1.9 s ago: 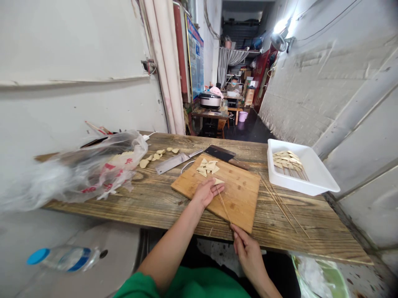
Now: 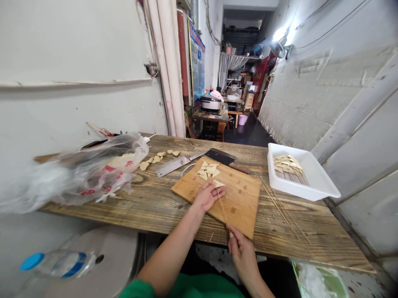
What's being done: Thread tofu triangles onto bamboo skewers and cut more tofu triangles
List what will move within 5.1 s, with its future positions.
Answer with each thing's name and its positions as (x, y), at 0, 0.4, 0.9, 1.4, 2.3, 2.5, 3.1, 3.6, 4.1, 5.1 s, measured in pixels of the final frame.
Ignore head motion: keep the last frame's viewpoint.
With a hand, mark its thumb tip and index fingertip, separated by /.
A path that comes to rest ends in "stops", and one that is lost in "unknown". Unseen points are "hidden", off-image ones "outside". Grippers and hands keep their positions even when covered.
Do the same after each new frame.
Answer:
bamboo skewer: (223, 209) (222, 209) (223, 210) (222, 208) (224, 204) (227, 206) (238, 205) (239, 203) (240, 204) (227, 221)
tofu triangle: (219, 184) (219, 183) (219, 184) (219, 185) (223, 188) (227, 191) (236, 194) (237, 194) (238, 193) (225, 213)
tofu triangle: hidden hidden hidden hidden hidden hidden hidden (217, 172) (217, 172) (216, 182)
left hand: (217, 184)/(214, 184) (216, 183)/(215, 183) (215, 182)/(217, 181) (215, 183)/(217, 181) (220, 185)/(222, 184) (225, 186)/(227, 187) (218, 173)/(217, 169) (220, 176)/(219, 172) (215, 179)/(215, 176) (213, 181)/(214, 181)
right hand: (231, 234)/(224, 226) (229, 231)/(223, 223) (229, 232)/(223, 224) (229, 230)/(223, 223) (226, 212)/(221, 208) (228, 209)/(223, 204) (241, 212)/(234, 208) (243, 213)/(234, 208) (243, 212)/(235, 207) (232, 235)/(225, 229)

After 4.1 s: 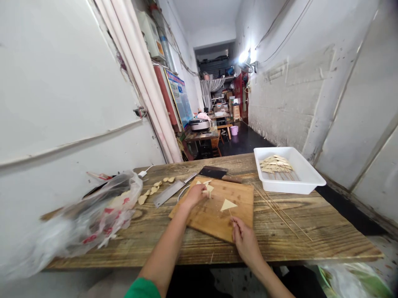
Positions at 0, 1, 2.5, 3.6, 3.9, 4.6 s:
bamboo skewer: (231, 214) (222, 236) (219, 229) (216, 226) (216, 224) (214, 214)
tofu triangle: (228, 204) (220, 228) (218, 227) (215, 220) (213, 216) (211, 207)
tofu triangle: (208, 189) (209, 198) stops
right hand: (234, 222)/(228, 219) (228, 249)/(223, 245) (226, 247)/(221, 241) (221, 238)/(216, 233) (221, 235)/(216, 229) (219, 223)/(214, 218)

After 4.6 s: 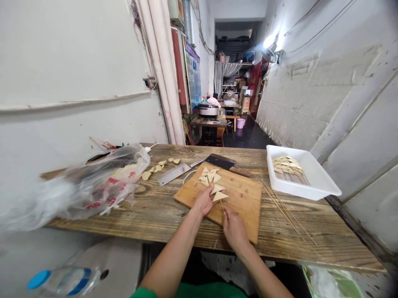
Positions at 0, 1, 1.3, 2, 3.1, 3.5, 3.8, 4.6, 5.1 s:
bamboo skewer: (222, 204) (242, 203) (243, 203) (234, 223) (232, 224) (232, 221) (230, 218) stops
tofu triangle: (220, 196) (241, 197) (241, 196) (234, 220) (231, 221) (231, 219) (229, 216) (229, 218) (228, 215)
tofu triangle: (218, 188) (240, 188) (240, 188) (229, 209) (227, 210) (227, 209) (225, 206) (226, 208) (225, 204)
tofu triangle: hidden (218, 170) (222, 164) (217, 188) (219, 190) (220, 190) (219, 189) (219, 192) (220, 192)
left hand: (214, 186)/(217, 186) (218, 171)/(217, 173) (221, 168)/(222, 166) (214, 189)/(213, 187) (217, 191)/(216, 190) (219, 191)/(216, 191) (218, 189)/(217, 190) stops
right hand: (227, 214)/(222, 208) (247, 214)/(239, 209) (247, 215)/(240, 209) (246, 243)/(237, 234) (243, 244)/(233, 234) (242, 243)/(232, 233) (240, 240)/(230, 229) (240, 242)/(231, 228) (238, 237)/(230, 227)

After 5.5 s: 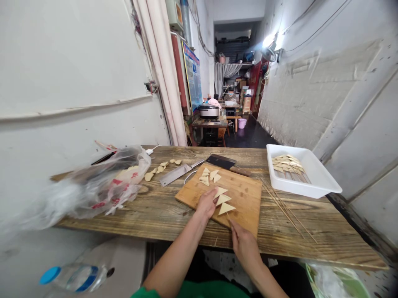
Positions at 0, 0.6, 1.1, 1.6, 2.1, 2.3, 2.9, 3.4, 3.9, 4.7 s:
bamboo skewer: (226, 211) (279, 173) (300, 169) hidden hidden hidden hidden hidden hidden hidden
tofu triangle: (226, 208) (277, 171) (296, 167) hidden hidden hidden hidden hidden hidden hidden
tofu triangle: (223, 199) (272, 162) (289, 163) hidden hidden hidden hidden hidden hidden hidden
tofu triangle: (220, 191) (267, 156) (283, 159) hidden hidden hidden hidden hidden hidden hidden
bamboo skewer: hidden hidden hidden (279, 201) (280, 200) (281, 199) (247, 211) (246, 216) (240, 216) (235, 217)
tofu triangle: (213, 174) (213, 174) (213, 174) (213, 174) (215, 174) (216, 174) (227, 187) (223, 190) stops
left hand: (218, 188)/(220, 188) (215, 191)/(214, 188) (216, 193)/(215, 189) (214, 189)/(214, 185) (220, 174)/(218, 177) (218, 170)/(216, 174) (224, 185)/(229, 185) (225, 191)/(225, 187) (223, 191)/(221, 185) (219, 189)/(220, 189)
right hand: (235, 229)/(227, 219) (286, 191)/(281, 187) (304, 167)/(309, 164) (289, 215)/(291, 219) (297, 216)/(297, 222) (295, 221)/(292, 221) (257, 231)/(252, 228) (256, 240)/(251, 235) (252, 246)/(246, 239) (246, 242)/(239, 231)

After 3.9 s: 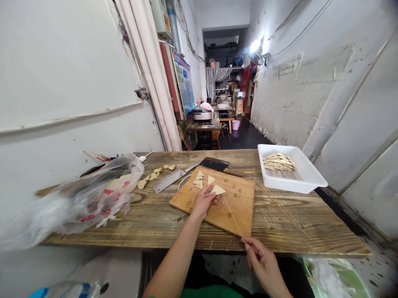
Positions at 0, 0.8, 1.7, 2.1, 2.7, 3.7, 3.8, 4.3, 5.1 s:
bamboo skewer: (233, 217) (229, 218) (227, 218) (225, 214) (224, 214) (222, 215) (222, 215) (221, 211) (224, 205)
right hand: (246, 245)/(240, 239) (239, 241)/(233, 231) (236, 238)/(230, 229) (233, 233)/(228, 224) (233, 235)/(227, 225) (229, 231)/(224, 220) (229, 230)/(223, 219) (227, 227)/(222, 217) (227, 212)/(224, 203)

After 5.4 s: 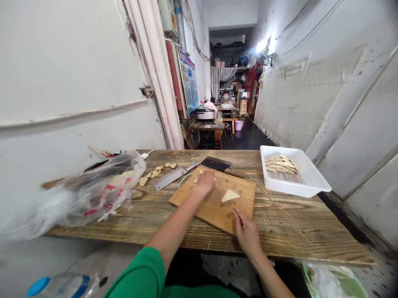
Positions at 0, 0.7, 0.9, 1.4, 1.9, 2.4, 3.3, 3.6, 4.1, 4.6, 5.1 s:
bamboo skewer: (234, 206) (235, 207) (234, 207) (236, 209) (231, 225) (229, 222) (227, 221) (226, 218) (225, 215) (223, 212) (229, 208)
tofu triangle: (229, 195) (231, 195) (231, 195) (232, 197) (227, 215) (225, 212) (224, 211) (223, 208) (222, 205) (220, 202) (226, 199)
tofu triangle: (212, 180) (212, 180) (212, 180) (214, 175) (218, 189) (218, 190) (218, 191) (218, 191) (219, 192) (220, 192) (224, 190)
left hand: (215, 182)/(216, 177) (217, 183)/(217, 178) (214, 185)/(214, 179) (214, 175)/(214, 176) (215, 190)/(214, 189) (216, 189)/(215, 189) (216, 189)/(216, 189) (216, 189)/(216, 189) (216, 189)/(216, 189) (217, 189)/(218, 189) (207, 188)/(209, 187)
right hand: (237, 216)/(233, 208) (238, 216)/(233, 207) (237, 216)/(233, 207) (239, 222)/(234, 212) (238, 240)/(231, 229) (235, 236)/(229, 227) (234, 235)/(227, 225) (232, 232)/(226, 222) (230, 229)/(224, 218) (228, 224)/(223, 215) (234, 219)/(230, 211)

